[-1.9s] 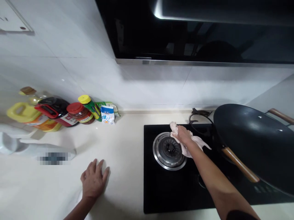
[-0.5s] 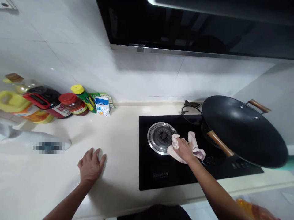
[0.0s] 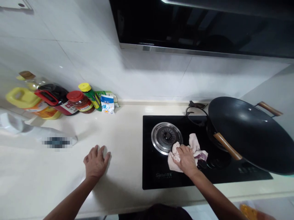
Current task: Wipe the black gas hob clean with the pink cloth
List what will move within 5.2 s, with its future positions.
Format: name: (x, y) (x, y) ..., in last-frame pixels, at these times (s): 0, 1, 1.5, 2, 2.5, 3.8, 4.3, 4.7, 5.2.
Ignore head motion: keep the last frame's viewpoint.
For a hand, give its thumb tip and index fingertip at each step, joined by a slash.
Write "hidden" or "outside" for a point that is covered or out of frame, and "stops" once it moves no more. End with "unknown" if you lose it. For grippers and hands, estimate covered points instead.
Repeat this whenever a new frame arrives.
pink cloth: (186, 155) (155, 150) (156, 150) (141, 127) (151, 124) (172, 151) (153, 141) (157, 126) (184, 133)
right hand: (174, 155)/(175, 150) (147, 132)/(152, 134) (164, 173)/(157, 165) (148, 134)/(148, 133) (167, 122)/(166, 125) (150, 144)/(149, 142) (157, 119)/(155, 122) (169, 119)/(169, 121) (176, 146)/(175, 145)

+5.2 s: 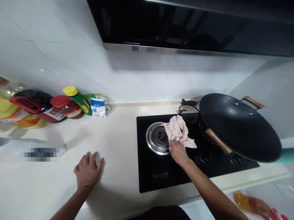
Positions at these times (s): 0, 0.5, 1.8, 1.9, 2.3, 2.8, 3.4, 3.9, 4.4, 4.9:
pink cloth: (178, 132) (176, 154) (179, 150) (178, 155) (180, 161) (180, 158) (181, 156) (180, 157) (184, 156) (163, 174)
right hand: (171, 145)/(170, 144) (167, 148)/(163, 147) (169, 143)/(167, 136) (169, 148)/(167, 142) (179, 147)/(176, 138) (175, 143)/(173, 143) (169, 135)/(171, 138) (171, 137)/(172, 138) (182, 138)/(184, 135) (152, 176)/(149, 163)

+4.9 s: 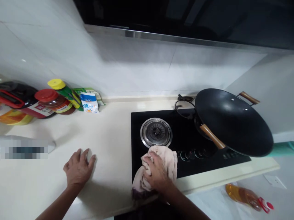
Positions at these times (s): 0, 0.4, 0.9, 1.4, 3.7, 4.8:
pink cloth: (156, 170) (176, 146) (183, 145) (183, 145) hidden (156, 158)
right hand: (146, 172)/(142, 159) (173, 130)/(173, 124) (190, 140)/(191, 132) (192, 150)/(188, 138) unknown

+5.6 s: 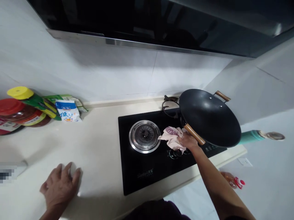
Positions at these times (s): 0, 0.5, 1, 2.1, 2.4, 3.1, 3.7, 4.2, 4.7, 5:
pink cloth: (174, 137) (182, 148) (192, 160) (159, 166) (157, 160) (170, 136) (158, 150) (120, 190) (154, 168) (105, 200)

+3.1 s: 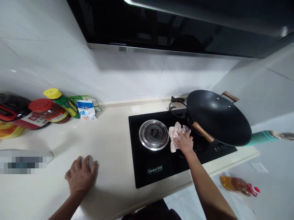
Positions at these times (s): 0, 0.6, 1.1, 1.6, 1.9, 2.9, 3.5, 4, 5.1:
pink cloth: (178, 135) (167, 147) (132, 182) (163, 164) (120, 190) (151, 174) (167, 177) (201, 167) (141, 181)
left hand: (93, 161)/(89, 157) (94, 162)/(90, 157) (94, 162)/(91, 157) (94, 162)/(92, 157) (93, 162)/(91, 157) (94, 161)/(91, 156) (95, 168)/(93, 161) (132, 197)/(132, 187) (153, 192)/(146, 173)
right hand: (176, 138)/(178, 134) (163, 151)/(168, 144) (136, 189)/(135, 178) (159, 172)/(161, 161) (121, 202)/(122, 189) (137, 183)/(143, 170) (164, 184)/(163, 174) (196, 167)/(196, 161) (175, 163)/(171, 158)

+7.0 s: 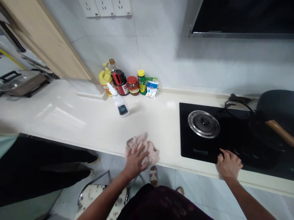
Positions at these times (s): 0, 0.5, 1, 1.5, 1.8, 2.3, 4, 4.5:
pink cloth: (142, 150) (109, 146) (180, 165) (155, 158) (145, 150) (168, 136) (160, 110) (146, 108)
left hand: (147, 162)/(149, 153) (108, 159)/(114, 146) (184, 176)/(186, 171) (156, 168)/(161, 161) (148, 162)/(152, 150) (175, 141)/(177, 131) (165, 112)/(164, 105) (153, 108)/(149, 103)

